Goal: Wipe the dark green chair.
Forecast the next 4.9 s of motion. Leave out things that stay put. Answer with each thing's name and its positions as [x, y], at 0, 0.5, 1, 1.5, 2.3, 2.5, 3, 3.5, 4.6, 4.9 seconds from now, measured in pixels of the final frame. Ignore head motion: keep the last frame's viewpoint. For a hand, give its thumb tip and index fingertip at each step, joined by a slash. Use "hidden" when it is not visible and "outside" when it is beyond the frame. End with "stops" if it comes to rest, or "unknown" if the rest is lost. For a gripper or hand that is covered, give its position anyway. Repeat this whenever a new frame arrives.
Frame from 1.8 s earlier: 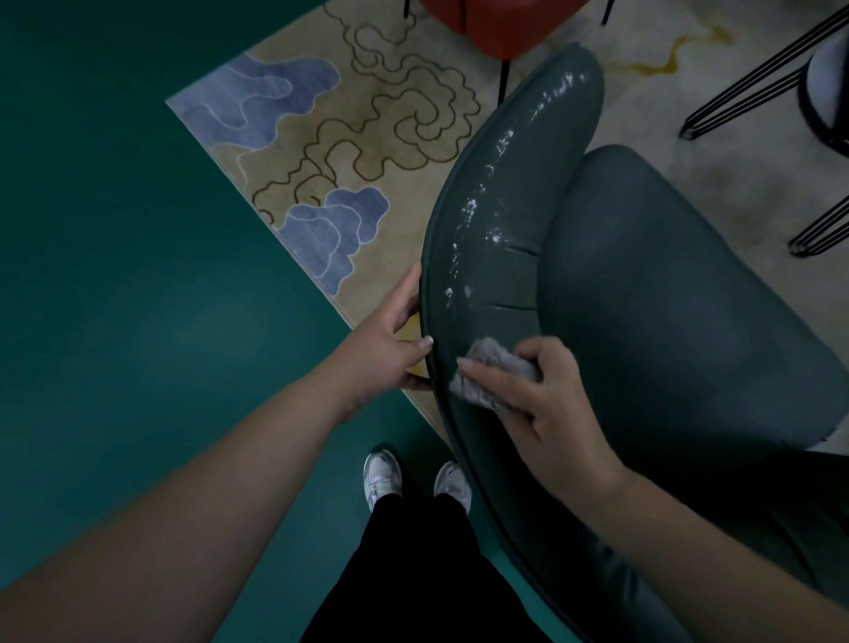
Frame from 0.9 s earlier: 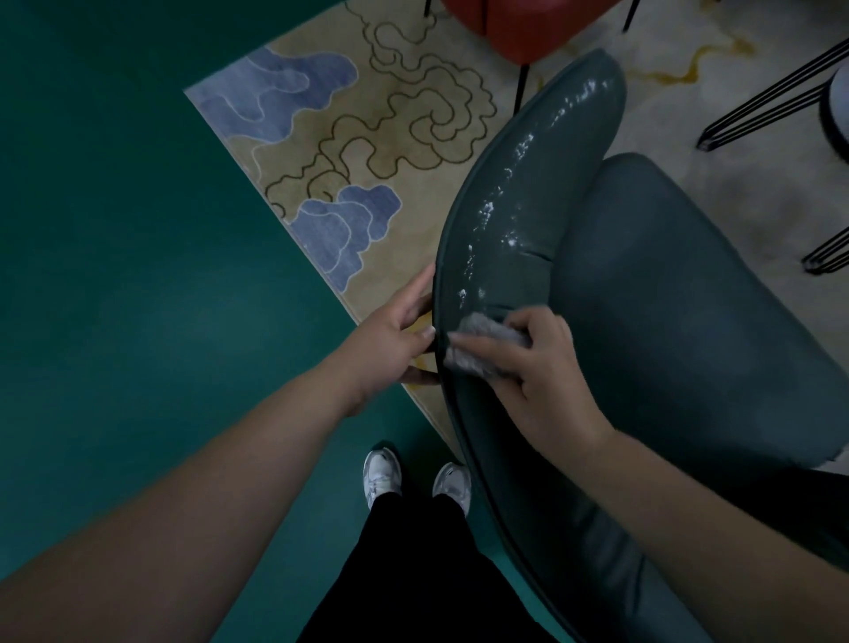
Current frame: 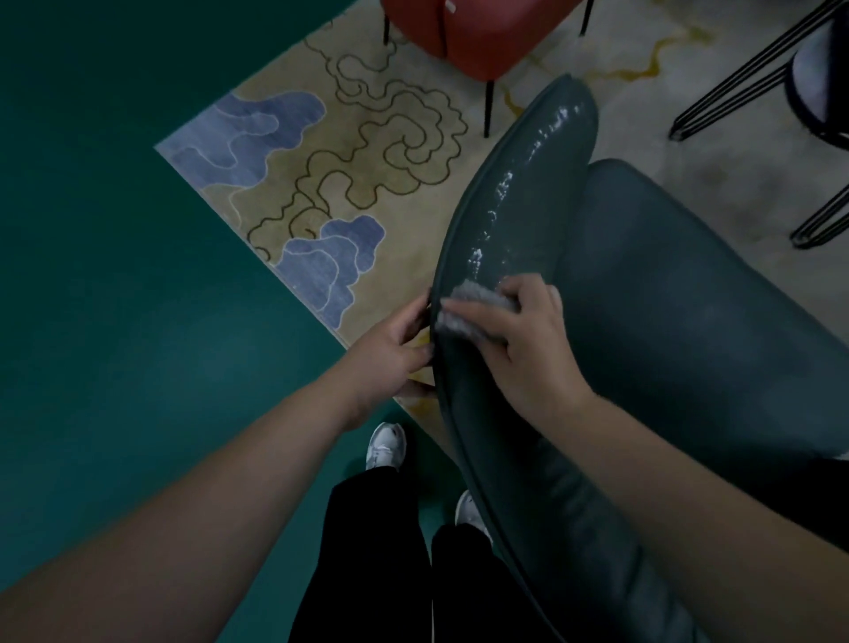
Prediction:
small gray cleaning cloth: [474, 309] [482, 244] [502, 224] [510, 238] [453, 268] [454, 334] [481, 249] [495, 217] [570, 129] [623, 146]
left hand: [439, 345]/[443, 283] [440, 309]/[453, 245] [444, 281]/[456, 216] [443, 282]/[460, 212] [414, 280]/[442, 238] [413, 280]/[442, 238] [437, 237]/[453, 203] [441, 220]/[468, 193] [490, 150]/[493, 140] [504, 158]/[499, 137]
right hand: [474, 327]/[452, 297] [476, 262]/[461, 234] [493, 243]/[488, 208] [497, 255]/[495, 217] [455, 283]/[431, 255] [454, 354]/[423, 326] [476, 271]/[463, 232] [486, 237]/[476, 200] [558, 142]/[571, 103] [615, 143]/[626, 132]

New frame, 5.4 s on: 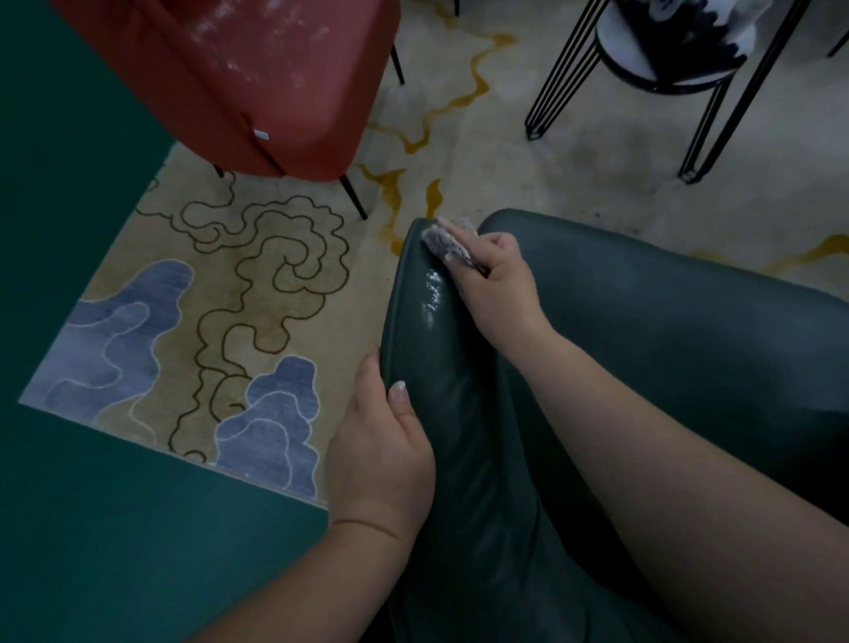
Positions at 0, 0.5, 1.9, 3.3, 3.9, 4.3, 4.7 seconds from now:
small gray cleaning cloth: [450, 244] [452, 240] [453, 273] [441, 287] [441, 299] [477, 452] [491, 464]
left hand: [397, 385]/[382, 343] [398, 385]/[380, 342] [395, 383]/[383, 343] [378, 383]/[377, 350] [369, 381]/[374, 349] [372, 380]/[374, 355] [316, 500]/[308, 429]
right hand: [449, 250]/[442, 217] [446, 242]/[441, 213] [451, 281]/[443, 247] [434, 302]/[429, 261] [433, 315]/[425, 275] [470, 473]/[449, 431] [483, 477]/[464, 431]

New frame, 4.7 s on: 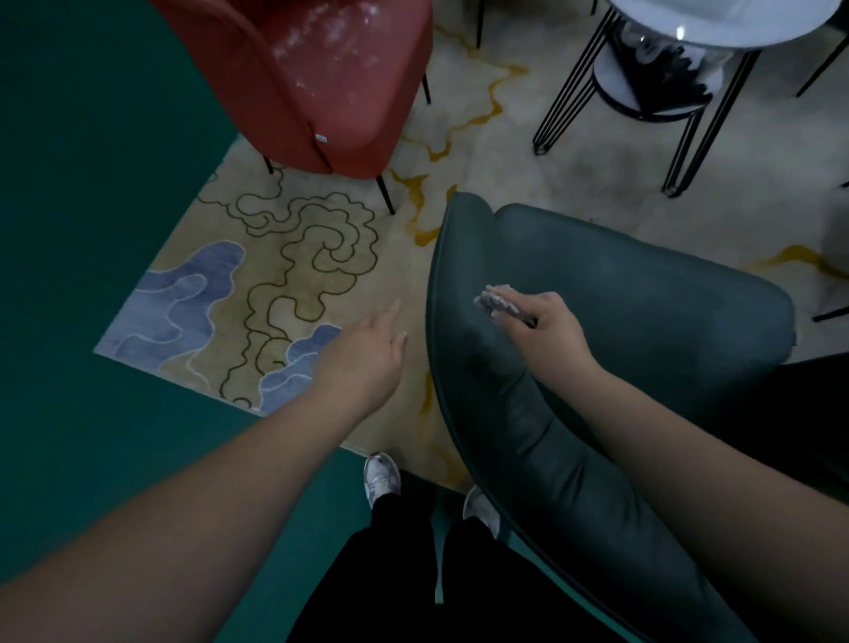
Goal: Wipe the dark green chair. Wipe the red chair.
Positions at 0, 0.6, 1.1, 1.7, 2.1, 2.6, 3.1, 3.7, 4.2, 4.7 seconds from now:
small gray cleaning cloth: [500, 305] [326, 263] [279, 174] [347, 20] outside outside outside outside outside [310, 8]
left hand: [401, 329]/[392, 301] [236, 315]/[240, 283] [192, 245]/[204, 226] [241, 81]/[249, 73] [275, 11]/[283, 6] outside outside outside outside [347, 49]/[323, 68]
right hand: [496, 311]/[486, 289] [315, 258]/[320, 239] [266, 170]/[272, 165] [337, 13]/[346, 10] outside outside outside outside outside [311, 9]/[299, 16]

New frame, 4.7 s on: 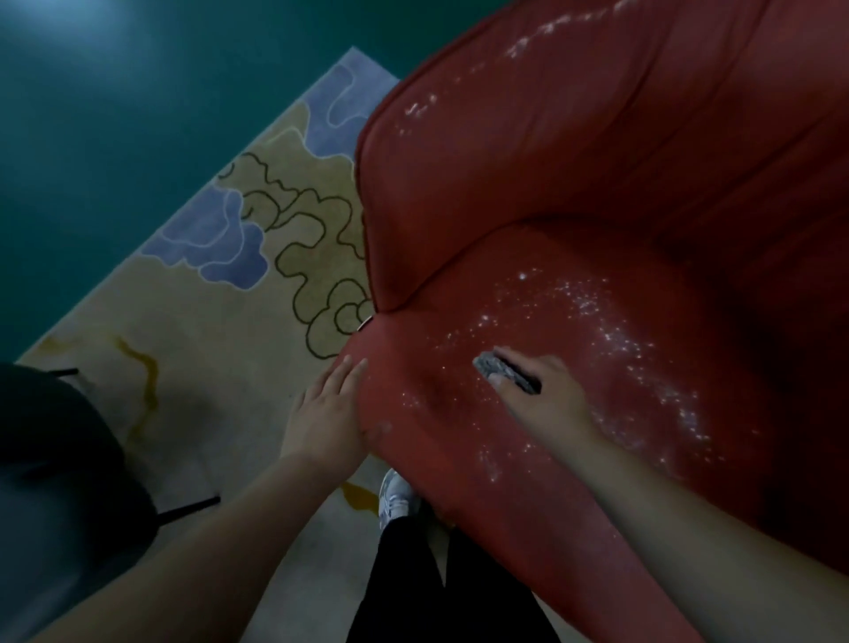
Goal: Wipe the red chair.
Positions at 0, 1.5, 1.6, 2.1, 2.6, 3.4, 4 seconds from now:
small gray cleaning cloth: [503, 371] [428, 319] [419, 365] [430, 382] [440, 356] [499, 329] [502, 329]
left hand: [389, 415]/[361, 350] [386, 371]/[377, 337] [384, 373]/[377, 339] [375, 382]/[372, 348] [376, 388]/[371, 354] [439, 348]/[433, 314] [438, 346]/[427, 311]
right hand: [493, 373]/[494, 342] [433, 329]/[418, 310] [429, 372]/[409, 354] [436, 388]/[418, 374] [446, 361]/[429, 344] [503, 340]/[493, 317] [508, 337]/[497, 315]

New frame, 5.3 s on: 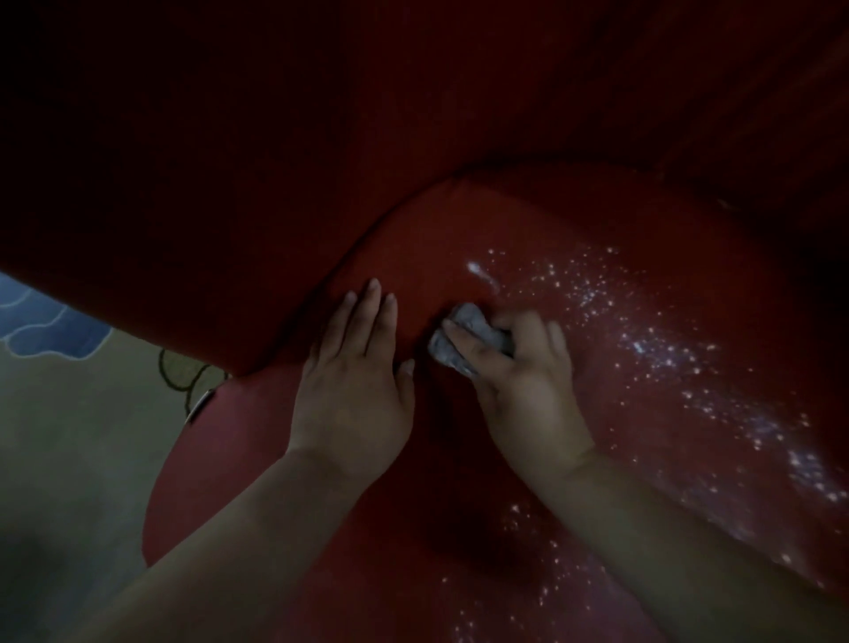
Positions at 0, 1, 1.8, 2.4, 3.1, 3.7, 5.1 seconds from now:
small gray cleaning cloth: [464, 339] [524, 232] [597, 252] [590, 318] [661, 264] [644, 405] [700, 197]
left hand: [408, 357]/[384, 291] [439, 333]/[423, 275] [494, 315]/[486, 252] [525, 301]/[528, 240] [527, 308]/[533, 250] [574, 338]/[589, 279] [601, 279]/[608, 231]
right hand: [471, 353]/[452, 312] [525, 248]/[513, 211] [596, 276]/[591, 229] [584, 337]/[576, 299] [646, 263]/[656, 262] [630, 435]/[641, 375] [708, 192]/[707, 193]

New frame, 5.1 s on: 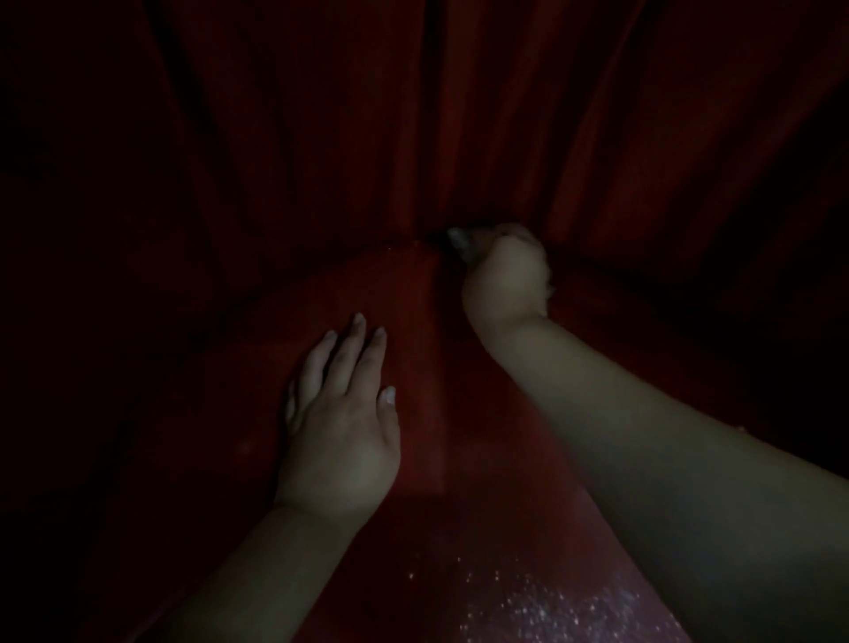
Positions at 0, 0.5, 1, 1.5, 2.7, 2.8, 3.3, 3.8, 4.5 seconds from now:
small gray cleaning cloth: [463, 244] [435, 249] [431, 246] [518, 303] [644, 481] [680, 415] [726, 413] [728, 440] [719, 508]
left hand: [389, 387]/[379, 330] [385, 389]/[374, 328] [362, 415]/[349, 355] [385, 436]/[377, 369] [496, 470]/[493, 393] [503, 468]/[501, 393] [549, 460]/[552, 389] [548, 465]/[549, 393] [592, 477]/[597, 408]
right hand: [464, 240]/[470, 235] [455, 258]/[441, 234] [444, 253]/[439, 243] [535, 322]/[518, 292] [652, 502]/[626, 457] [687, 440]/[665, 394] [735, 432]/[722, 395] [732, 459]/[725, 426] [734, 518]/[735, 455]

